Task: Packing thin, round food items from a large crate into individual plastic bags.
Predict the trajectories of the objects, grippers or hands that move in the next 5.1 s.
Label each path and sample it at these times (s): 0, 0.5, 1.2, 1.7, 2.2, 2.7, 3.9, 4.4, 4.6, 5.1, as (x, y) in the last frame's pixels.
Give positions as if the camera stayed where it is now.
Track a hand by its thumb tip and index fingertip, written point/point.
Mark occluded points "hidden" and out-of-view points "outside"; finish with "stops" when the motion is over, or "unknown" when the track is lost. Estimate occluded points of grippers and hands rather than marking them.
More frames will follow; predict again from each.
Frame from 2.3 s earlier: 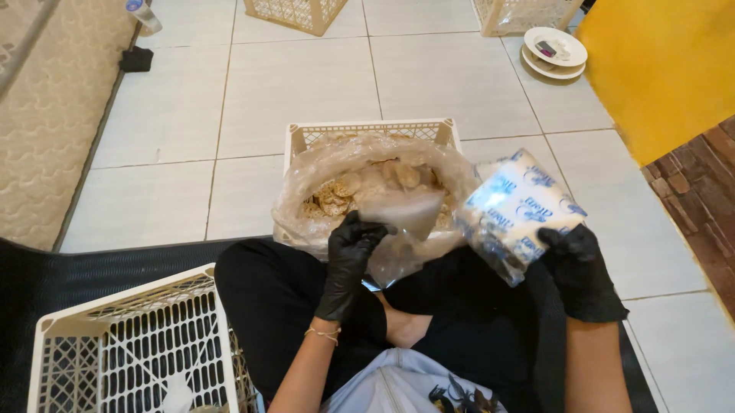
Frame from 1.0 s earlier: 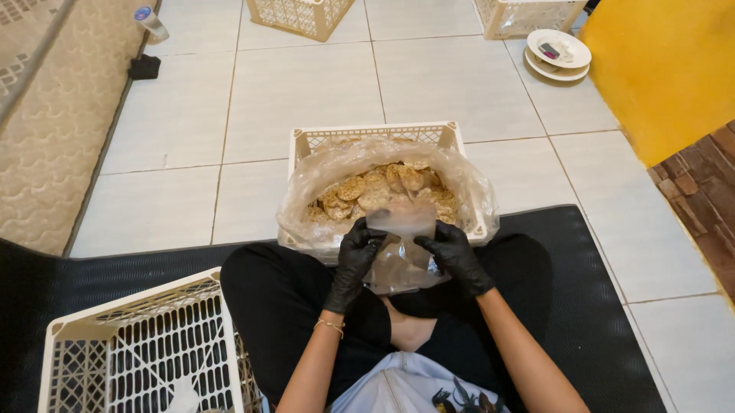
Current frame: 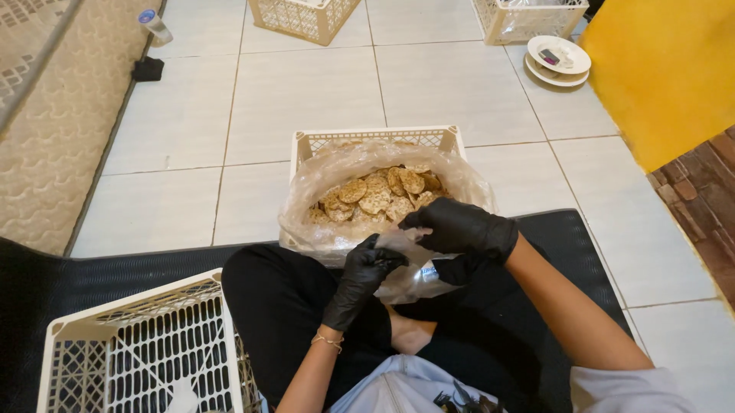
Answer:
stack of plastic bags with pink label: (411, 249) (400, 257) (406, 255) (400, 244) (487, 203) (507, 194) (512, 223) stops
small clear plastic bag: (402, 273) (393, 273) (389, 268) (383, 267) (380, 256) (370, 249) (351, 247) (361, 254) (358, 254) (343, 246)
left hand: (406, 261)/(405, 256) (399, 260)/(396, 252) (382, 248)/(379, 245) (368, 251)/(365, 246) (360, 235)/(350, 204) (328, 230)/(322, 207) (324, 232)/(321, 224) (317, 237)/(318, 220) (315, 238)/(317, 221) (329, 233)/(319, 227)
right hand: (411, 241)/(401, 233) (402, 248)/(392, 244) (391, 239)/(397, 239) (404, 259)/(398, 218) (515, 186)/(518, 173) (509, 196)/(513, 202) (362, 288)/(359, 279) (360, 281)/(359, 274) (366, 277)/(366, 273) (445, 256)/(448, 236)

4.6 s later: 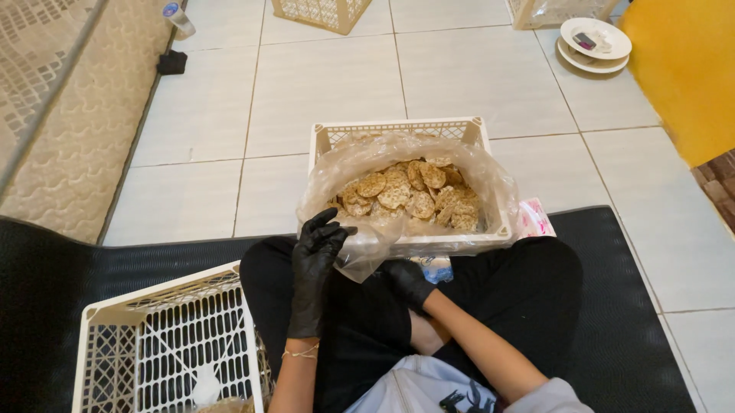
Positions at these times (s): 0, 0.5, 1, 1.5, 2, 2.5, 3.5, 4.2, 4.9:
small clear plastic bag: (370, 249) (354, 242) (357, 234) (327, 226) (299, 227) (300, 225) (324, 218) (329, 216) (338, 219)
flat clear plastic bag: hidden (436, 277) (446, 309) stops
left hand: (326, 232)/(329, 215) (340, 228)/(330, 222) (339, 221)/(329, 218) (302, 222)/(298, 213) (271, 234)/(276, 226) (272, 227)/(274, 222) (303, 219)/(298, 214) (313, 223)/(308, 219) (313, 209)/(311, 207)
right hand: (379, 271)/(379, 267) (459, 253)/(462, 233) (432, 266)/(435, 258) (387, 201)/(386, 194) (354, 211)/(349, 182) (380, 189)/(386, 169) (427, 171)/(435, 168) (390, 226)/(403, 203) (403, 180)/(409, 163)

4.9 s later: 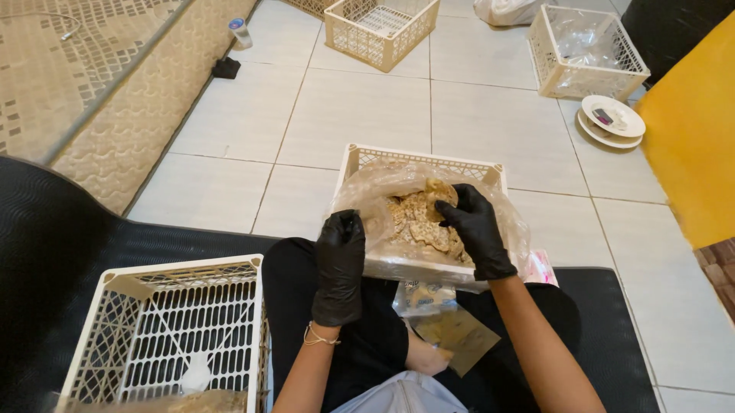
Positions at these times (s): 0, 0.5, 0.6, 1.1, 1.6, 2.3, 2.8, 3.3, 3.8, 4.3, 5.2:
small clear plastic bag: (374, 227) (405, 236) (409, 236) (413, 236) (397, 213) (395, 219) (396, 220) (395, 218) (416, 228) (412, 230) (411, 223)
round golden chip: (441, 196) (420, 217) (419, 217) hidden hidden hidden hidden hidden hidden hidden hidden
round golden chip: hidden hidden hidden hidden hidden hidden hidden hidden (449, 196) (414, 211) hidden
left hand: (354, 214)/(353, 212) (394, 216)/(389, 222) (398, 213)/(395, 220) (402, 204)/(400, 216) (382, 188)/(378, 200) (387, 205)/(383, 211) (380, 204)/(379, 213) (385, 204)/(379, 213) (408, 215)/(402, 209) (408, 211)/(407, 208) (394, 203)/(394, 196)
right hand: (437, 204)/(444, 191) (416, 227)/(426, 213) (420, 231)/(427, 209) (419, 214)/(430, 207) (477, 205)/(483, 203) (461, 233)/(461, 224) (421, 228)/(429, 206) (420, 232)/(430, 218) (467, 187)/(469, 179) (411, 218)/(414, 195) (472, 211)/(467, 204)

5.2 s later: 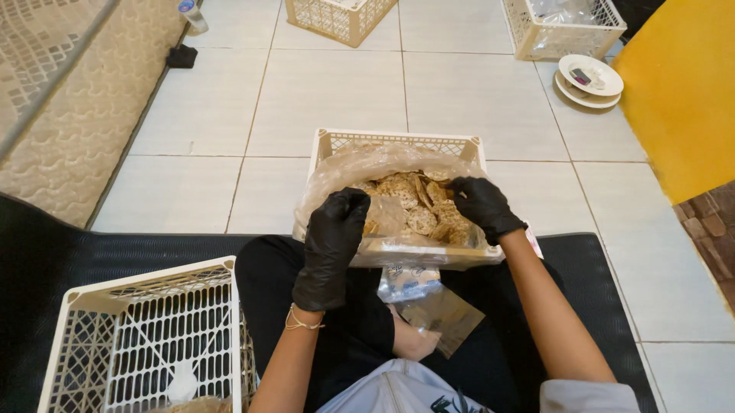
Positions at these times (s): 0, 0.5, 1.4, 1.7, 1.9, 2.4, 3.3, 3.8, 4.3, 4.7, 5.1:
small clear plastic bag: (384, 219) (384, 222) (385, 229) (374, 232) (370, 235) (375, 233) (373, 220) (373, 223) (381, 222) (383, 224) (375, 232)
round golden chip: hidden (446, 210) (383, 216) hidden hidden hidden hidden hidden hidden hidden hidden
round golden chip: hidden hidden hidden hidden hidden hidden hidden (438, 228) (434, 205) (398, 206) (372, 221)
left hand: (364, 199)/(364, 191) (368, 199)/(365, 193) (381, 197)/(375, 194) (374, 198)/(369, 196) (364, 206)/(363, 206) (366, 203)/(363, 202) (355, 197)/(354, 191) (358, 197)/(353, 192) (368, 196)/(362, 194) (371, 197)/(365, 195) (364, 197)/(366, 197)
right hand: (451, 194)/(446, 188) (452, 211)/(452, 204) (394, 215)/(394, 212) (375, 212)/(374, 213) (368, 212)/(374, 213) (386, 217)/(388, 217) (413, 175)/(401, 171) (446, 225)/(441, 218) (447, 200)/(452, 191) (414, 196)/(413, 189) (367, 209)/(368, 202)

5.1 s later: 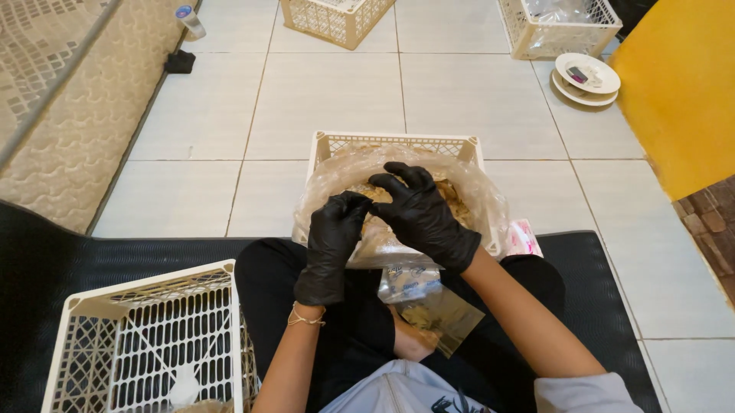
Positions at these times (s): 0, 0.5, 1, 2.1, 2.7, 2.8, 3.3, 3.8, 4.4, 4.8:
small clear plastic bag: (377, 235) (367, 227) (367, 223) (374, 230) (378, 231) (378, 231) (373, 231) stops
round golden chip: hidden hidden hidden (446, 233) (396, 211) (389, 211) (429, 177) hidden hidden hidden
left hand: (366, 201)/(367, 200) (354, 196)/(352, 199) (352, 196)/(350, 199) (358, 201)/(353, 203) (366, 201)/(359, 202) (366, 204)/(361, 202) (359, 201)/(353, 200) stops
right hand: (369, 213)/(370, 205) (397, 190)/(380, 185) (447, 216)/(443, 207) (447, 227)/(448, 223) (415, 200)/(413, 185) (407, 199)/(406, 188) (433, 173)/(433, 164) (450, 222)/(449, 215) (453, 221)/(448, 216) (447, 238)/(447, 225)

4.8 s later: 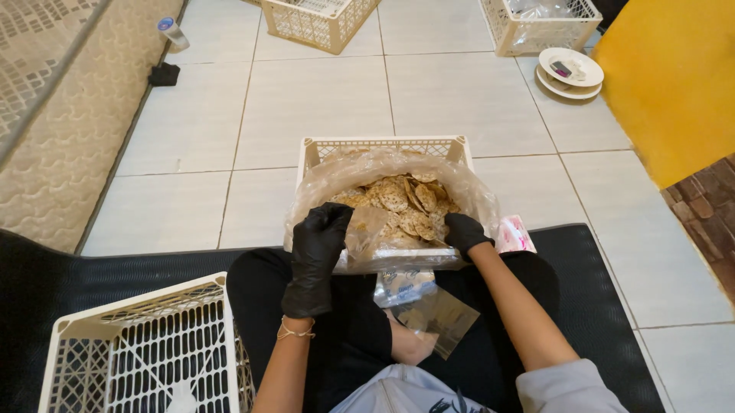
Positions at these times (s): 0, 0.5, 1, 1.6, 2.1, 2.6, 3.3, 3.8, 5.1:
small clear plastic bag: (365, 233) (375, 232) (374, 238) (372, 240) (366, 236) (366, 237) (360, 237) (361, 256) (372, 227)
round golden chip: hidden (433, 198) (373, 219) (366, 229) hidden hidden hidden hidden hidden
left hand: (351, 206)/(345, 206) (360, 205)/(355, 204) (362, 210)/(358, 208) (366, 210)/(360, 215) (357, 209)/(351, 213) (356, 210)/(350, 210) (352, 204)/(353, 202) (356, 212)/(359, 206) (364, 240)/(352, 232)
right hand: (445, 236)/(444, 223) (447, 188)/(449, 180) (385, 207)/(384, 197) (363, 218)/(365, 195) (411, 201)/(389, 193) (402, 237)/(386, 196) (367, 240)/(369, 221) (366, 262)/(370, 246) (394, 215)/(390, 210)

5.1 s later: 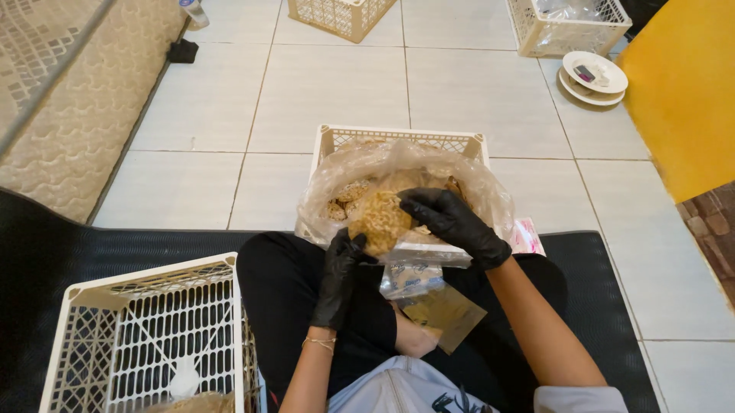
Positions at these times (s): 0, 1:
small clear plastic bag: (381, 218) (349, 240)
left hand: (372, 231)/(360, 222) (317, 219)/(344, 223)
right hand: (405, 206)/(402, 201) (422, 208)/(414, 175)

